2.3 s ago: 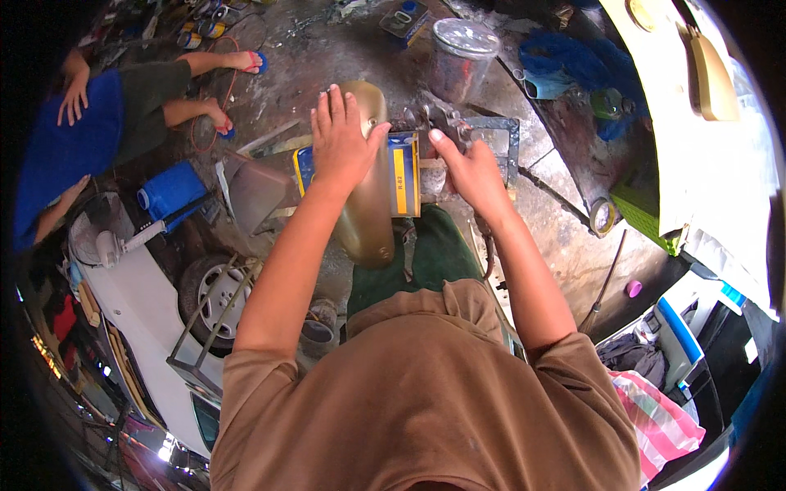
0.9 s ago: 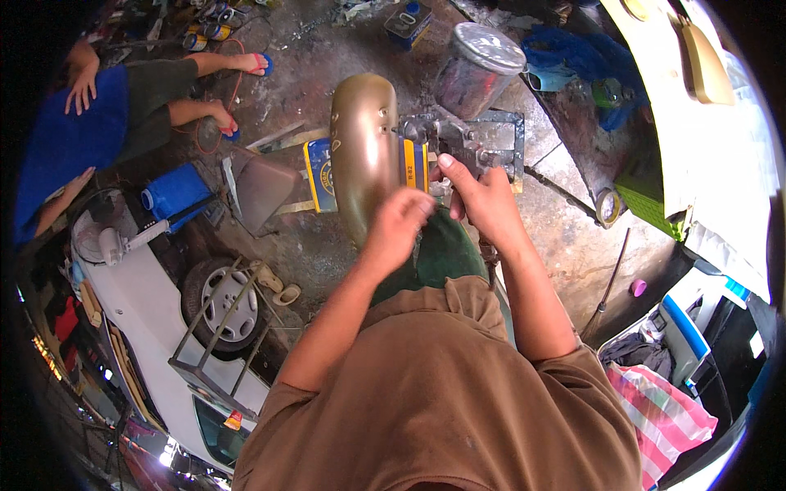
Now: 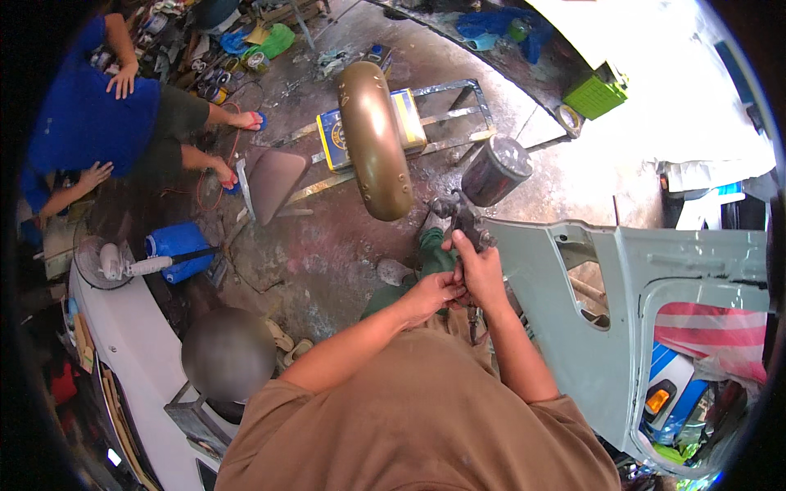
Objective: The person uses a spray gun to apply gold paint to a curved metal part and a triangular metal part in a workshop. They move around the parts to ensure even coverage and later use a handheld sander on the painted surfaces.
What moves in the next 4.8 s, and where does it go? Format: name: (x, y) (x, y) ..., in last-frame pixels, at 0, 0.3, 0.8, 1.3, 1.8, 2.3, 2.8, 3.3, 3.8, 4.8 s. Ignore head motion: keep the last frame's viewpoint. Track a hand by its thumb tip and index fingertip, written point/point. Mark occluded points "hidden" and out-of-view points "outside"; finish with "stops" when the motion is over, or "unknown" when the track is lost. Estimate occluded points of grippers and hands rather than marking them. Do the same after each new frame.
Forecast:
metal spray gun with paint cup: (467, 218) (461, 251) (432, 273) (434, 285) (456, 277) (482, 252) (500, 235) (482, 232) (511, 240) (500, 283)
left hand: (464, 283)/(467, 286) (463, 312)/(466, 314) (450, 303)/(453, 299) (454, 315)/(452, 303) (459, 317)/(463, 316) (482, 305)/(485, 305) (486, 301)/(485, 301) (473, 303)/(476, 297) (401, 286)/(398, 282) (407, 208)/(375, 188)
right hand: (457, 233)/(451, 249) (451, 270)/(451, 272) (431, 289)/(438, 272) (435, 298)/(441, 281) (451, 293)/(458, 282) (476, 265)/(478, 263) (491, 246)/(481, 262) (476, 247)/(468, 266) (500, 257)/(494, 260) (494, 302)/(494, 295)

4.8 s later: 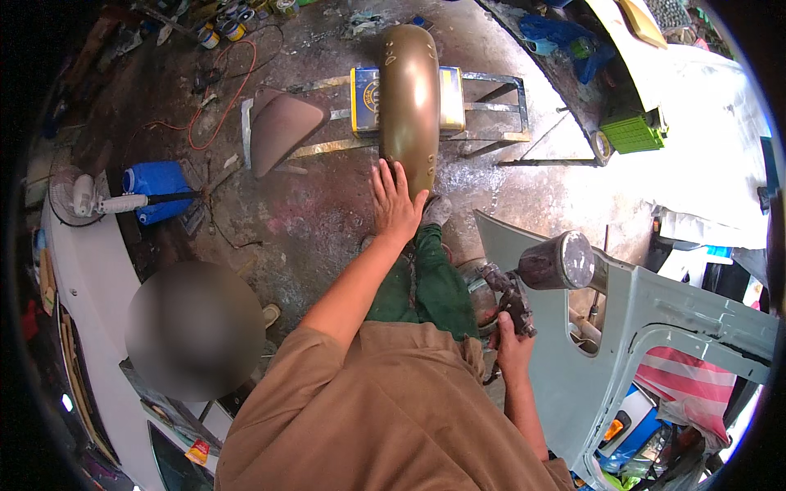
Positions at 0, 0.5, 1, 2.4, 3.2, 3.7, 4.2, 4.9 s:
metal spray gun with paint cup: (512, 295) (511, 294) (583, 268) (417, 270) (385, 267) (306, 257) (312, 245) (309, 216)
left hand: (424, 192)/(395, 163) (422, 243)/(417, 238) (495, 275)/(513, 293) unknown
right hand: (503, 312)/(502, 304) (503, 310)/(500, 298) (591, 292)/(570, 264) (411, 290)/(415, 289) (366, 268)/(373, 269) (288, 256)/(289, 254) (292, 237)/(294, 233) (289, 211)/(300, 212)

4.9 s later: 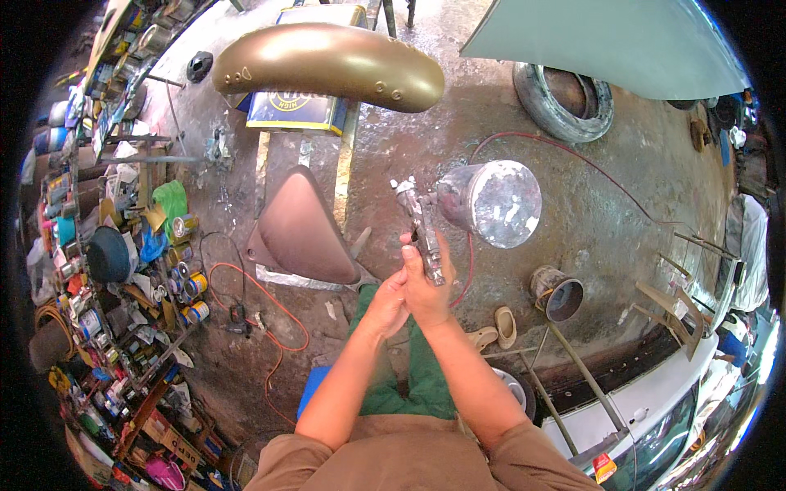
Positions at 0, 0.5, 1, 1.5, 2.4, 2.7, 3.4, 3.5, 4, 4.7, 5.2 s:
metal spray gun with paint cup: (422, 225) (422, 233) (464, 236) (412, 232) (383, 208) (378, 201) (454, 221) (494, 235) (388, 128) (537, 78) (544, 34)
left hand: (418, 282)/(429, 267) (424, 282)/(433, 273) (440, 290)/(449, 279) (412, 285)/(426, 270) (399, 239)/(424, 226) (387, 233)/(409, 218) (419, 257)/(448, 249) (440, 269)/(472, 269) (405, 245)/(444, 241) (347, 380)/(340, 366) (332, 377)/(331, 367)
right hand: (409, 248)/(415, 234) (408, 257)/(421, 235) (441, 254)/(452, 240) (401, 260)/(418, 234) (384, 239)/(382, 222) (378, 242)/(371, 217) (440, 247)/(450, 238) (471, 252)/(476, 246) (368, 165)/(375, 172) (520, 99)/(513, 112) (533, 51)/(527, 76)

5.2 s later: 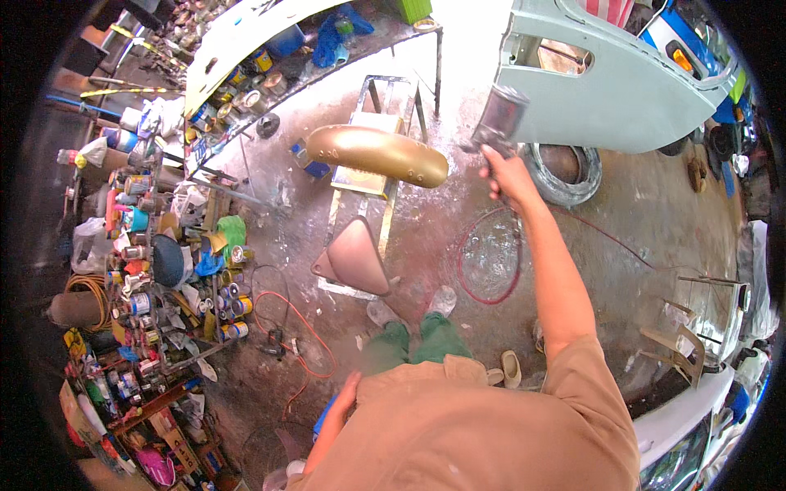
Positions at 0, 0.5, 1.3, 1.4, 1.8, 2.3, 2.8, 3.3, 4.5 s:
metal spray gun with paint cup: (491, 139) (546, 259) (364, 382) (342, 381) (283, 371) (250, 361) (257, 352) (285, 301) (264, 237)
left hand: (359, 373)/(358, 371) (319, 351)/(332, 357) (89, 356)/(103, 361) (67, 365)/(87, 373) (80, 382)/(111, 388) (106, 296)/(121, 298) (106, 236)/(117, 240) (76, 200)/(86, 213) (229, 261)/(237, 267)
right hand: (483, 151)/(485, 164) (529, 263)/(529, 268) (345, 374)/(348, 373) (326, 372)/(328, 370) (273, 362)/(274, 361) (255, 341)/(258, 342) (245, 325)/(248, 327) (255, 294)/(273, 307) (243, 234)/(261, 241)

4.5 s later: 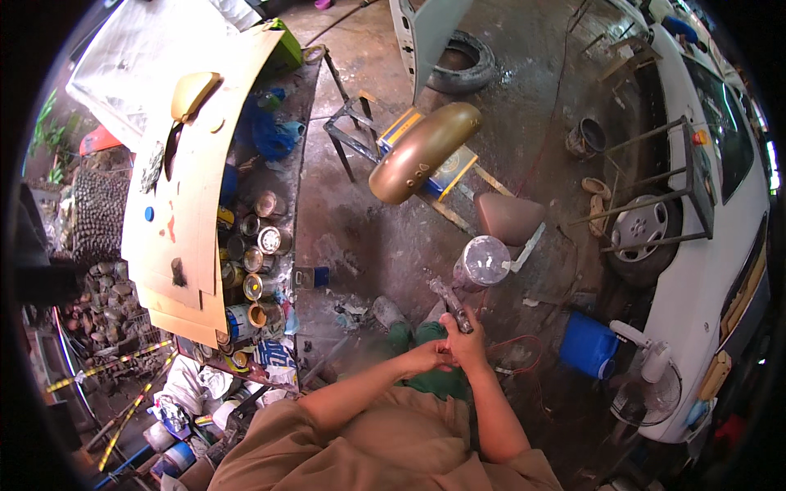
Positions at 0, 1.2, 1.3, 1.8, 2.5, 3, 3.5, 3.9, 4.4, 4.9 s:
metal spray gun with paint cup: (452, 298) (458, 261) (474, 254) (450, 272) (481, 235) (478, 240) (478, 246) (380, 281) (342, 268) (353, 223)
left hand: (455, 358)/(463, 353) (460, 309)/(464, 311) (465, 303)/(468, 305) (458, 320)/(461, 318) (464, 290)/(468, 286) (466, 294)/(469, 292) (470, 303)/(474, 300) (408, 342)/(413, 341) (375, 382)/(375, 372) (370, 376)/(375, 365)
right hand: (443, 317)/(452, 306) (456, 268)/(456, 264) (468, 263)/(466, 263) (456, 277)/(454, 270) (469, 242)/(469, 239) (468, 243)/(465, 250) (470, 256)/(477, 250) (395, 310)/(398, 275) (354, 297)/(360, 268) (360, 256)/(376, 222)

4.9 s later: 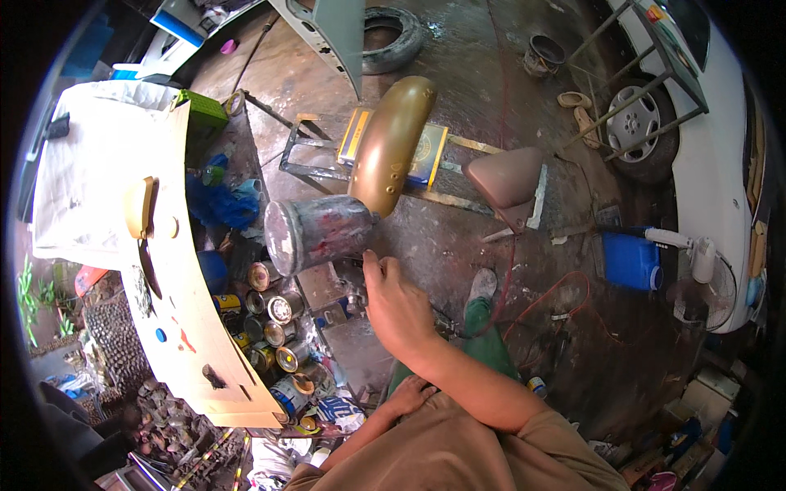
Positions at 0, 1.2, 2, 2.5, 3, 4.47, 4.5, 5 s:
metal spray gun with paint cup: (349, 268) (330, 241) (457, 274) (509, 301) (462, 265) (568, 294) (568, 293) (595, 228)
left hand: (435, 388)/(436, 375) (432, 388)/(435, 373) (421, 380)/(417, 372) (474, 344)/(480, 343) (445, 309)/(451, 303) (612, 440)/(621, 437) (627, 444)/(629, 441) (727, 373)/(718, 381)
right hand: (373, 297)/(372, 257) (355, 273)/(360, 252) (445, 290)/(455, 276) (493, 314)/(497, 314) (450, 275)/(458, 271) (565, 303)/(562, 297) (566, 301)/(563, 294) (595, 239)/(588, 233)

